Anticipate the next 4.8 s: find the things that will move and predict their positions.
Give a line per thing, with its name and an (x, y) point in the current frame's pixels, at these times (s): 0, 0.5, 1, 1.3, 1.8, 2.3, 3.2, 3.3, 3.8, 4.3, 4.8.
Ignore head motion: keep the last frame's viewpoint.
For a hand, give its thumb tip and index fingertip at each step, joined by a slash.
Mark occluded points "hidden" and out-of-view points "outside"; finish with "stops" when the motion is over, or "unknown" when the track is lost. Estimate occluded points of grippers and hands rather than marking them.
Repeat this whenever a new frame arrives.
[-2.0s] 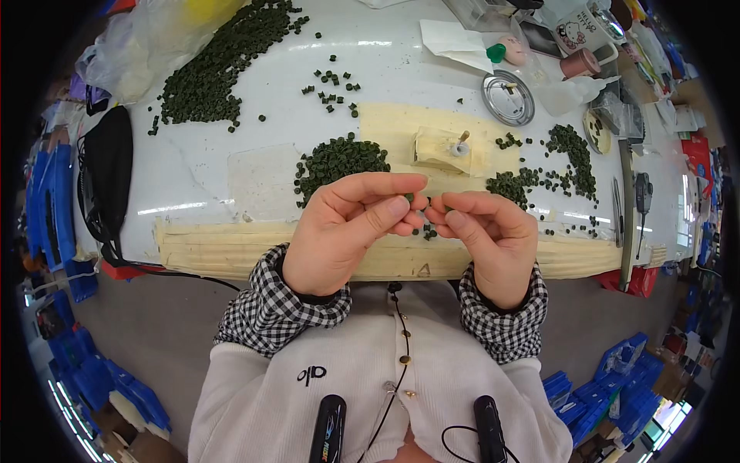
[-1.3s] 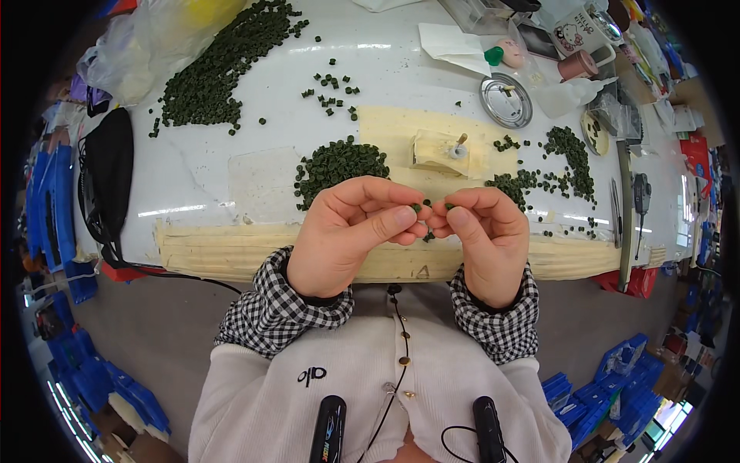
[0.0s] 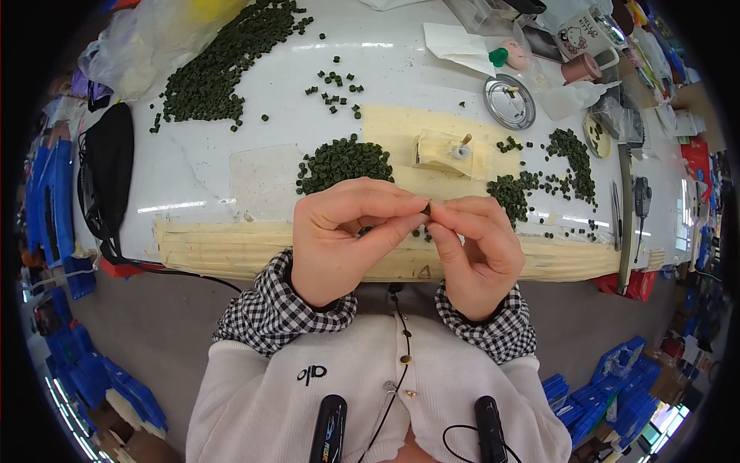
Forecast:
needle tool with wooden handle: (466, 141) (466, 141) (466, 141) (466, 141) (466, 141) (466, 141) (472, 194) (468, 199) (456, 206) (460, 140) (463, 142)
left hand: (406, 226)/(416, 205) (407, 224)/(407, 188) (403, 220)/(412, 203) (402, 219)/(417, 204) (405, 220)/(413, 203) (404, 218)/(413, 201) (405, 217)/(418, 202) (403, 217)/(419, 202) (404, 220)/(417, 205) (403, 217)/(419, 202) (402, 215)/(412, 194)
right hand: (431, 230)/(434, 208) (429, 231)/(431, 210) (429, 232)/(430, 206) (431, 232)/(429, 207) (433, 229)/(431, 203) (437, 226)/(437, 199) (476, 186)/(490, 173) (484, 190)/(478, 179) (463, 191)/(466, 183) (465, 138)/(480, 137) (444, 225)/(439, 193)

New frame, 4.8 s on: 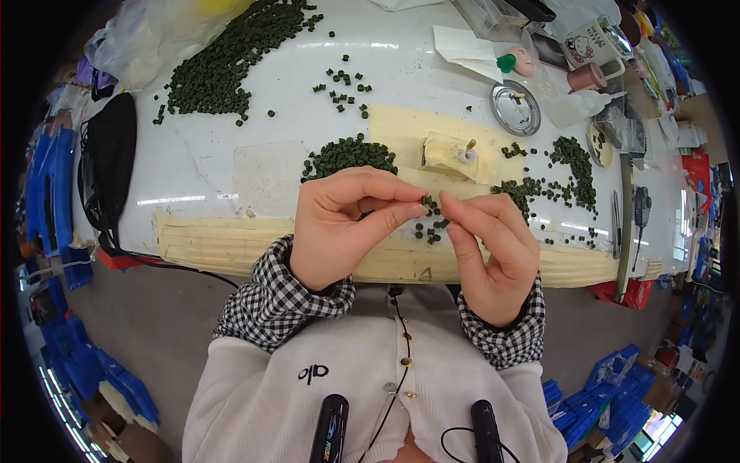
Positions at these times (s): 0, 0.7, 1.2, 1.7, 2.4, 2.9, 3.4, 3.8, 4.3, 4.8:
small dark green plastic piece: hidden hidden hidden hidden (389, 183) (423, 210) (426, 215) (434, 212) (426, 214) (432, 217)
left hand: (408, 216)/(418, 195) (412, 211)/(419, 194) (402, 233)/(409, 220) (391, 212)/(393, 197) (373, 195)/(384, 180) (411, 216)/(421, 200) (412, 226)/(420, 206) (408, 228)/(421, 211) (411, 220)/(420, 204) (415, 230)/(423, 210)
right hand: (449, 227)/(446, 196) (452, 220)/(451, 190) (506, 201)/(510, 196) (505, 203)/(512, 200) (464, 224)/(458, 204) (451, 221)/(443, 207) (437, 221)/(439, 211) (440, 222)/(440, 212) (442, 231)/(440, 209) (437, 225)/(443, 209)

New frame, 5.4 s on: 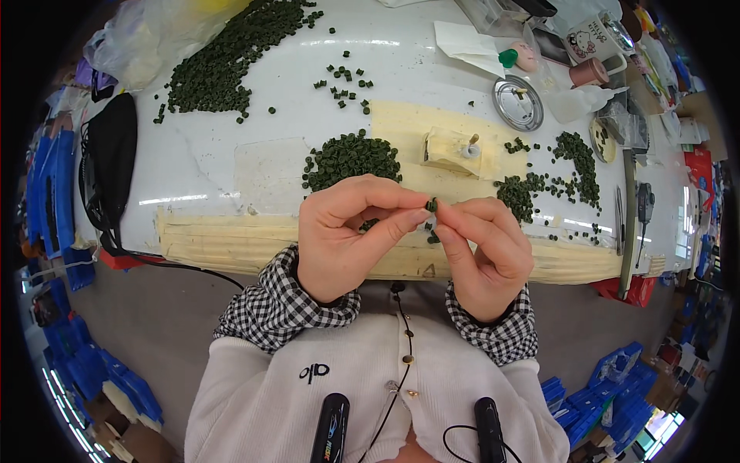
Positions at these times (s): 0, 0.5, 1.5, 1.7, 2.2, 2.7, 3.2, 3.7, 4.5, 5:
needle tool with wooden handle: (474, 140) (474, 140) (474, 140) (474, 140) (474, 140) (470, 139) (467, 189) (455, 192) (479, 141) (479, 141)
small dark green plastic piece: (430, 206) (432, 209) (438, 223) (439, 224) (438, 215) (425, 189) (431, 196) (430, 196) (428, 193) (434, 201)
left hand: (411, 217)/(419, 200) (414, 220)/(423, 206) (420, 232)/(427, 216) (422, 234)/(429, 217) (421, 226)/(427, 210) (411, 202)/(415, 183) (414, 206)/(418, 190) (409, 202)/(416, 190) (413, 207)/(416, 188) (415, 212)/(421, 198)
right hand: (437, 230)/(441, 203) (436, 234)/(436, 210) (442, 229)/(448, 215) (442, 226)/(449, 216) (443, 220)/(451, 209) (476, 143)/(485, 135) (484, 177)/(478, 169) (474, 179)/(472, 170) (485, 175)/(494, 166) (442, 209)/(449, 198)

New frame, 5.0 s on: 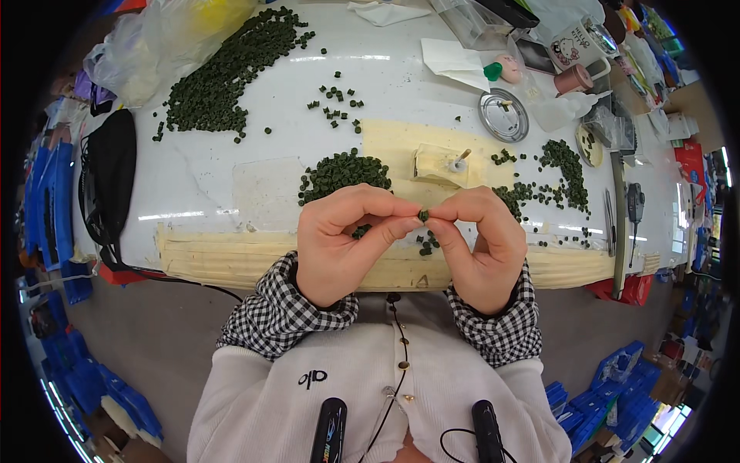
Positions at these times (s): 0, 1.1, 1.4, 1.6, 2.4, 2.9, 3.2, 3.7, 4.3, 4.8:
small dark green plastic piece: (423, 215) (420, 210) (419, 200) (420, 207) (421, 222) (419, 221) (418, 222) (418, 226) (417, 222) hidden
left hand: (406, 226)/(411, 212) (403, 219)/(409, 200) (403, 222)/(412, 196) (405, 233)/(418, 205) (402, 237)/(410, 218) (404, 233)/(407, 214) (402, 234)/(405, 216) (405, 240)/(403, 224) (407, 237)/(401, 224) (416, 244)/(411, 237)
right hand: (431, 222)/(438, 211) (427, 226)/(431, 201) (425, 225)/(425, 195) (432, 231)/(426, 202) (430, 240)/(427, 215) (428, 240)/(425, 214) (427, 237)/(428, 213) (428, 237)/(425, 214) (428, 234)/(423, 213) (457, 214)/(454, 198)

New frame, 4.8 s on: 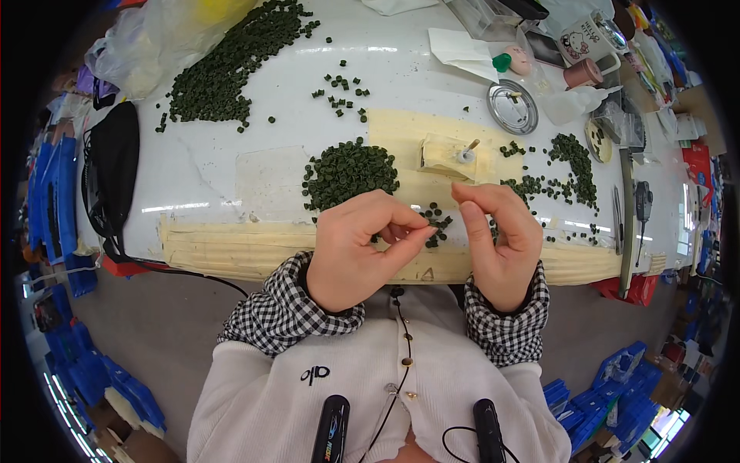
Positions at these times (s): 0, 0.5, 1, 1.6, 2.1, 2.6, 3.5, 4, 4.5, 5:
small dark green plastic piece: hidden hidden hidden hidden (250, 161) (395, 204) (417, 209) (427, 218) (432, 218) (423, 203)
tiny dark green cap: hidden hidden hidden hidden hidden (487, 206) (449, 214) (431, 218) hidden hidden
left hand: (422, 236)/(417, 229) (381, 220)/(390, 198) (381, 213)/(391, 196) (355, 203)/(367, 191) (244, 173)/(244, 148) (380, 208)/(398, 188) (405, 216)/(417, 194) (411, 220)/(422, 208) (418, 223)/(427, 209) (410, 218)/(416, 195)
right hand: (464, 206)/(462, 189) (414, 249)/(415, 219) (431, 238)/(429, 222) (517, 206)/(522, 196) (501, 194)/(505, 188) (497, 215)/(497, 200) (449, 228)/(445, 202) (434, 228)/(435, 207) (437, 227)/(437, 203) (431, 232)/(430, 202)

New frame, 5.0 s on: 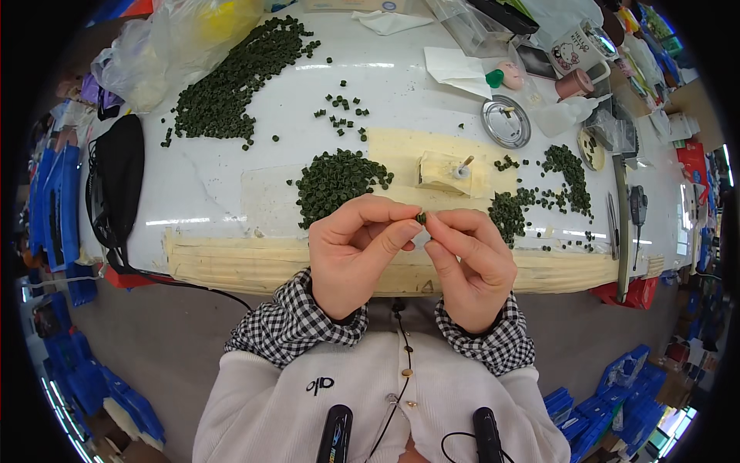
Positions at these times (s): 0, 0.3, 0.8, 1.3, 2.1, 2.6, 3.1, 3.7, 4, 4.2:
needle tool with wooden handle: (467, 163) (467, 163) (467, 163) (467, 163) (464, 161) (461, 213) (455, 211) (466, 162) stops
right hand: (429, 245)/(427, 217) (432, 246)/(430, 218) (433, 253)/(431, 229) (435, 252)/(433, 228) (472, 168)/(477, 155) (464, 209)/(468, 198) (460, 207)/(463, 197) (475, 169)/(482, 154) (442, 236)/(439, 210) (435, 240)/(429, 210)

